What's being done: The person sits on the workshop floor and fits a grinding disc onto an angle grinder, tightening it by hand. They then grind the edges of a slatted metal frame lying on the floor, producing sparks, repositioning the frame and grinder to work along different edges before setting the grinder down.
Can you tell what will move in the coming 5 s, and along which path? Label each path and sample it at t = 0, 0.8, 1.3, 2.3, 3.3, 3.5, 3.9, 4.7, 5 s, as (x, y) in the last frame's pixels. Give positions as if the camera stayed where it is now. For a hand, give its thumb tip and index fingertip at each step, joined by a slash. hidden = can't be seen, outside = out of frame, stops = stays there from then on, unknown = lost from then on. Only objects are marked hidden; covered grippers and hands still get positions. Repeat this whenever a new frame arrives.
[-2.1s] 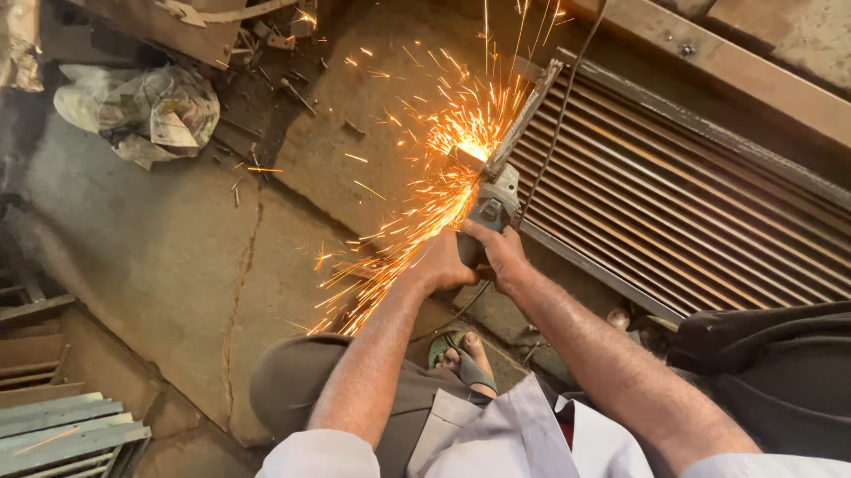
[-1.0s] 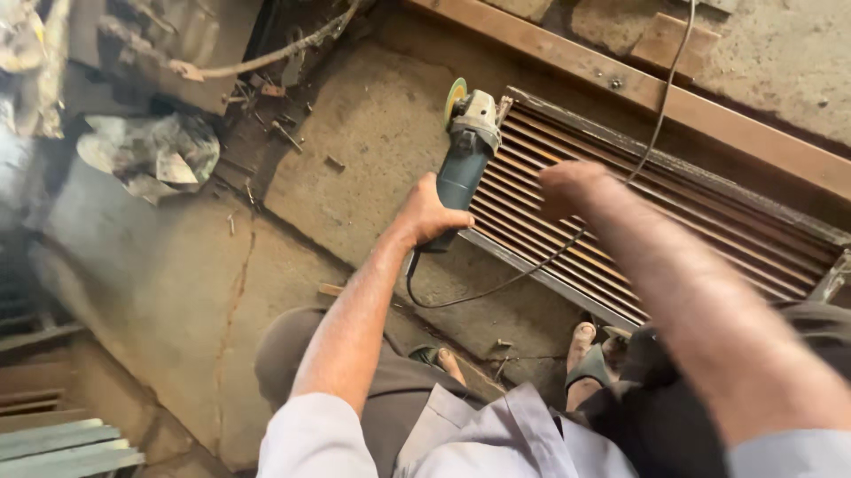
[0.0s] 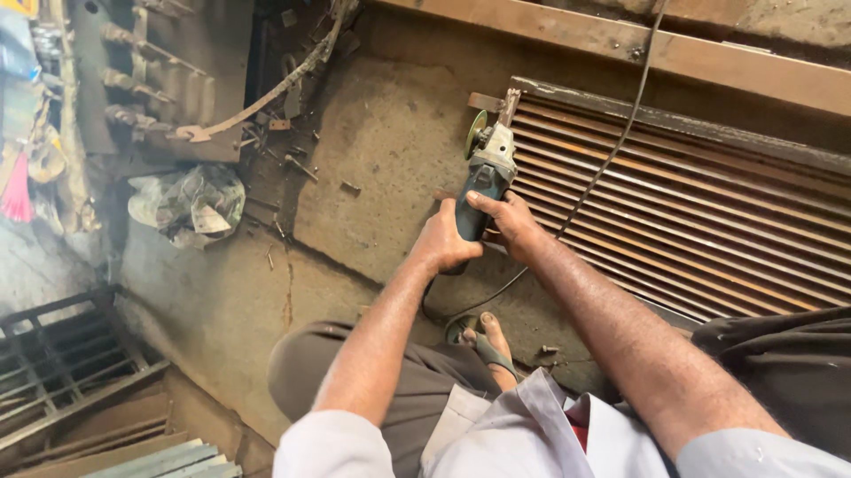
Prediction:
angle grinder with power cord: (483, 186) (493, 179) (495, 180) (496, 178) (500, 170) (502, 168) (501, 168) (501, 162) (504, 156)
left hand: (488, 243)/(461, 203) (497, 236)/(469, 196) (497, 237)/(469, 200) (501, 237)/(472, 204) (507, 229)/(479, 192) (505, 230)/(475, 196) (507, 228)/(476, 190) (510, 223)/(480, 186) (516, 219)/(487, 181)
right hand: (465, 190)/(469, 188) (477, 183)/(482, 188) (481, 184)/(485, 185) (484, 185)/(489, 186) (488, 177)/(490, 178) (488, 175)/(490, 178) (488, 174)/(490, 175) (488, 168)/(489, 171) (491, 166)/(493, 168)

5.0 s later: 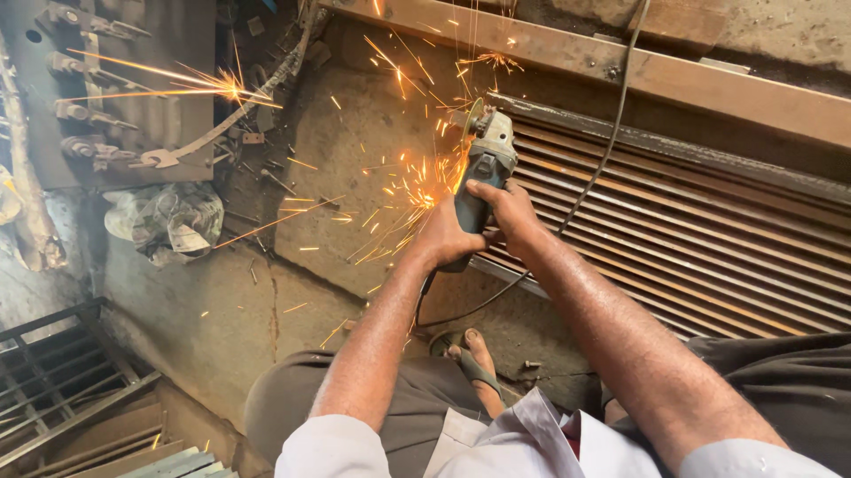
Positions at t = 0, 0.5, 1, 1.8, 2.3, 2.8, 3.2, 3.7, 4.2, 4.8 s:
angle grinder with power cord: (483, 173) (474, 193) (479, 192) (484, 186) (483, 187) (484, 185) stops
left hand: (494, 239)/(466, 198) (484, 257)/(453, 222) (486, 254)/(454, 220) (492, 248)/(458, 210) stops
right hand: (469, 184)/(472, 183) (461, 204)/(465, 204) (463, 202)/(466, 199) (469, 192)/(472, 193) (470, 195)/(474, 193) (471, 192)/(474, 192) stops

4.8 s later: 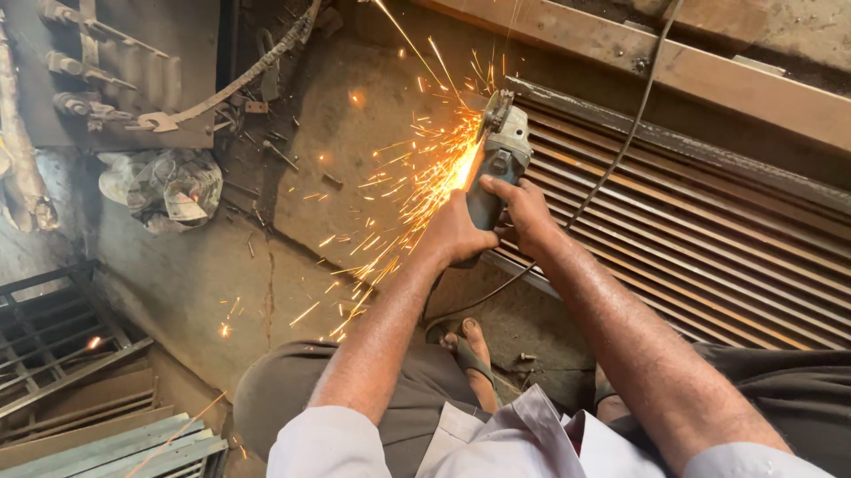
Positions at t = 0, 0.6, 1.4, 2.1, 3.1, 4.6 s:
angle grinder with power cord: (496, 169) (498, 168) (496, 164) (476, 179) (577, 67) (417, 147)
left hand: (499, 236)/(469, 195) (500, 235)/(475, 196) (501, 227)/(477, 183) (494, 241)/(452, 214) (614, 175)/(596, 151) (338, 199)/(332, 181)
right hand: (482, 176)/(484, 178) (483, 176)/(483, 178) (483, 168)/(484, 172) (475, 152)/(459, 167) (561, 73)/(555, 75) (398, 172)/(404, 157)

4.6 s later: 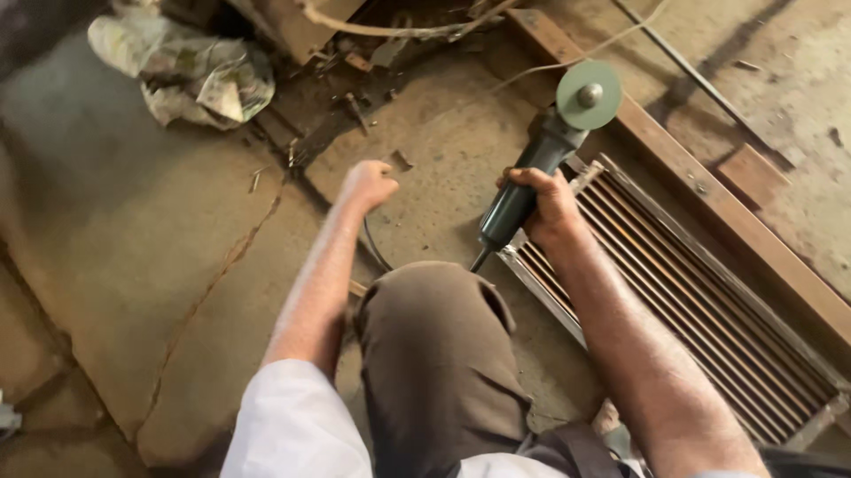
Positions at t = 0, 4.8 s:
left hand: (401, 177)/(398, 161) (553, 322)/(589, 326)

